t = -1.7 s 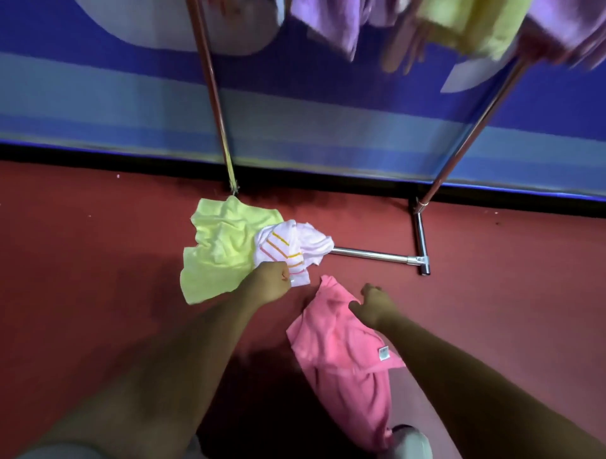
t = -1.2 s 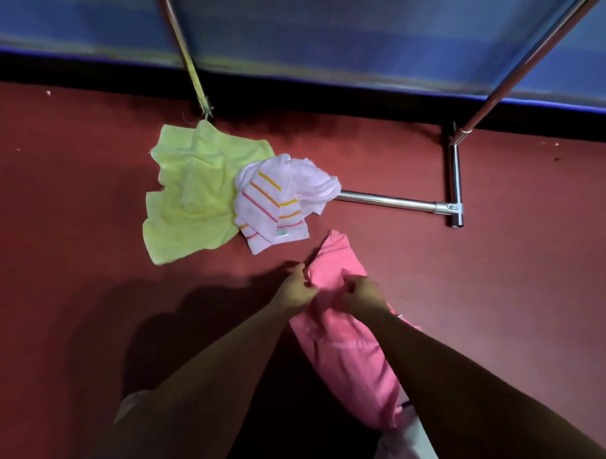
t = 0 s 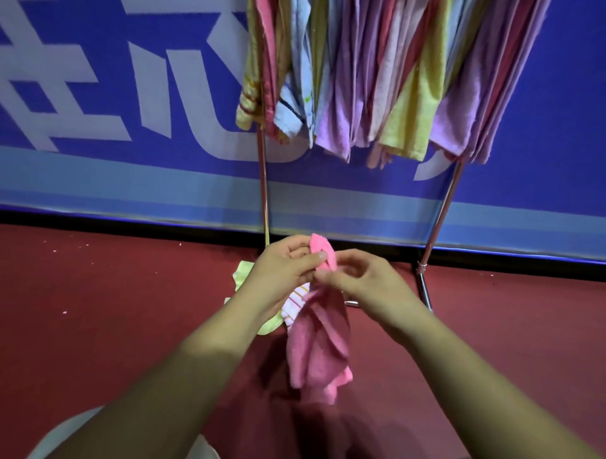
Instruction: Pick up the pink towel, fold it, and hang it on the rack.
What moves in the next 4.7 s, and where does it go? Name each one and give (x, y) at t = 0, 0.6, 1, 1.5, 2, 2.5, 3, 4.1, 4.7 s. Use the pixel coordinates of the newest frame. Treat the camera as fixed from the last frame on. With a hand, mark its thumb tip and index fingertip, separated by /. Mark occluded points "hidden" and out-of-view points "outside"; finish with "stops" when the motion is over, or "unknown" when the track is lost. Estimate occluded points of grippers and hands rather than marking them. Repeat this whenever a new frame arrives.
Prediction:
bright pink towel: (320, 331) (313, 313) (309, 311) (303, 302) (305, 299) (310, 309) (295, 289) (309, 302) (300, 306)
left hand: (324, 257)/(330, 248) (286, 248)/(301, 250) (304, 248)/(299, 254) (313, 254)/(318, 250) (287, 211)/(285, 221) (314, 259)/(308, 264) (264, 217)/(261, 227) (318, 246)/(320, 246) (319, 242)/(316, 245)
right hand: (319, 275)/(320, 269) (331, 259)/(329, 267) (323, 246)/(320, 243) (331, 236)/(326, 242) (328, 273)/(338, 278) (319, 252)/(320, 259) (348, 246)/(350, 256) (340, 235)/(336, 229) (340, 246)/(325, 242)

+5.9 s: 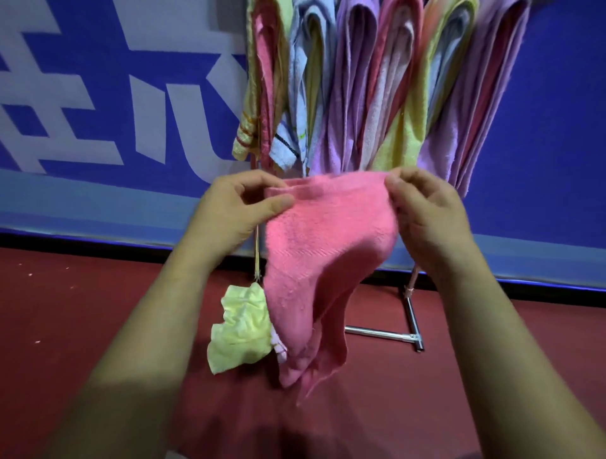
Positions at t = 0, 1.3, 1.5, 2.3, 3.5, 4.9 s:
bright pink towel: (317, 265) (322, 315) (323, 322) (292, 322) (300, 305) (305, 292)
left hand: (291, 198)/(289, 192) (289, 241)/(315, 237) (310, 244)/(321, 240) (313, 228)/(310, 228) (293, 206)/(296, 199) (288, 216)/(297, 214)
right hand: (390, 180)/(385, 184) (384, 212)/(377, 207) (378, 214)/(374, 211) (320, 230)/(310, 222) (319, 254)/(318, 261) (321, 256)/(316, 265)

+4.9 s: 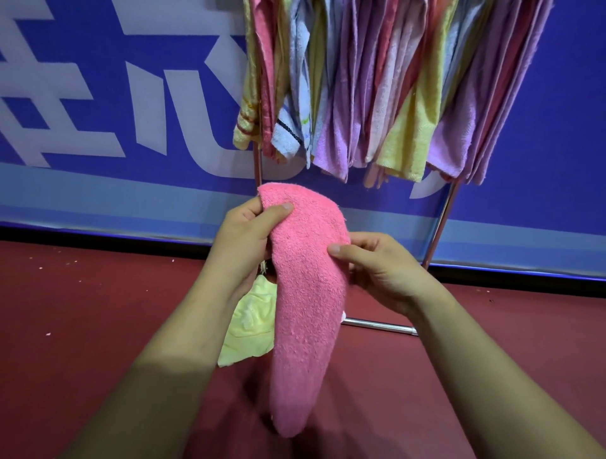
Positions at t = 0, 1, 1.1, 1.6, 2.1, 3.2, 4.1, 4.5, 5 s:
bright pink towel: (308, 289) (322, 284) (320, 285) (308, 282) (324, 294) (320, 296) (270, 201) (255, 87) (270, 84)
left hand: (289, 206)/(299, 205) (317, 243)/(324, 226) (316, 241)/(323, 222) (287, 218)/(289, 199) (327, 268)/(327, 261) (314, 246)/(319, 250) (290, 82)/(314, 102) outside/(263, 24) outside/(301, 2)
right hand: (325, 250)/(320, 259) (355, 211)/(357, 214) (351, 213)/(353, 217) (326, 256)/(330, 257) (341, 221)/(336, 224) (340, 231)/(333, 222) (293, 61)/(277, 81) outside/(275, 7) outside/(310, 15)

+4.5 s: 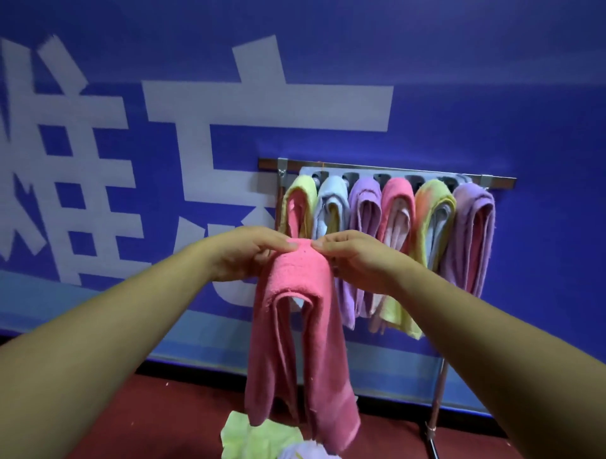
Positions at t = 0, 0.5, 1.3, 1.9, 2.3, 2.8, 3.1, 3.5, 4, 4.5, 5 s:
bright pink towel: (298, 303) (302, 289) (306, 221) (316, 242) (313, 248) (307, 259) (306, 258) (305, 256) (295, 254) (295, 242) (294, 247)
left hand: (299, 251)/(305, 260) (315, 228)/(326, 230) (295, 164)/(297, 168) (299, 181)/(295, 177) (304, 195)/(316, 189) (315, 202)/(318, 195) (320, 204)/(320, 199) (315, 198)/(318, 199) (301, 189)/(317, 195) (302, 191)/(319, 193) (303, 188)/(300, 183)
right hand: (310, 250)/(316, 259) (333, 232)/(333, 243) (304, 161)/(312, 167) (319, 174)/(317, 172) (331, 202)/(329, 204) (330, 195)/(325, 194) (333, 194)/(325, 194) (334, 198)/(330, 193) (303, 202)/(303, 208) (321, 208)/(318, 215) (312, 236)/(314, 228)

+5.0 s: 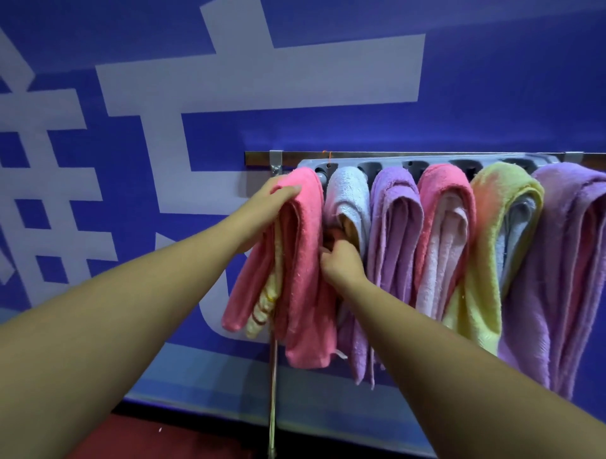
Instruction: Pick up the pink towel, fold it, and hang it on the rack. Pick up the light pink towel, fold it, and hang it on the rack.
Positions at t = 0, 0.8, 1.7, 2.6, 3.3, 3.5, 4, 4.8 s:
bright pink towel: (299, 265) (288, 290) (310, 297) (313, 271) stops
left hand: (301, 186)/(297, 180) (270, 359)/(264, 358) (301, 335)/(320, 301) outside outside outside outside (325, 350)/(311, 366)
right hand: (320, 253)/(322, 242) (317, 327)/(322, 293) (344, 336)/(353, 295) outside outside outside outside outside

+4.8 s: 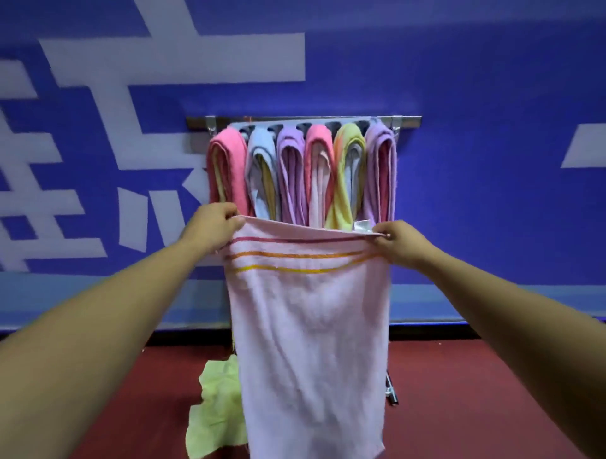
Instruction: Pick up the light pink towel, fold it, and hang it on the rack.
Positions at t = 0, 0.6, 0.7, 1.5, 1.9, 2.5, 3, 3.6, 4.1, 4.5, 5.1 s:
light pink striped towel: (311, 336) (320, 317) (313, 326) (287, 342) (268, 345) (278, 339) (272, 323) (291, 350) (281, 357) (264, 359) (257, 351)
left hand: (240, 218)/(234, 226) (238, 211)/(231, 220) (238, 216)/(227, 223) (285, 211)/(281, 221) (275, 196)/(269, 207) (237, 233)/(219, 238) (239, 194)/(234, 193) (255, 247)/(268, 233) (276, 253)/(292, 249) (282, 231)/(281, 233) (272, 206)/(269, 213)
right hand: (375, 239)/(380, 249) (389, 209)/(395, 215) (388, 208)/(392, 213) (344, 206)/(331, 205) (290, 202)/(289, 215) (328, 211)/(330, 226) (336, 196)/(336, 204) (326, 207)/(329, 204) (317, 217)/(320, 215) (302, 220)/(308, 224) (268, 205)/(267, 211)

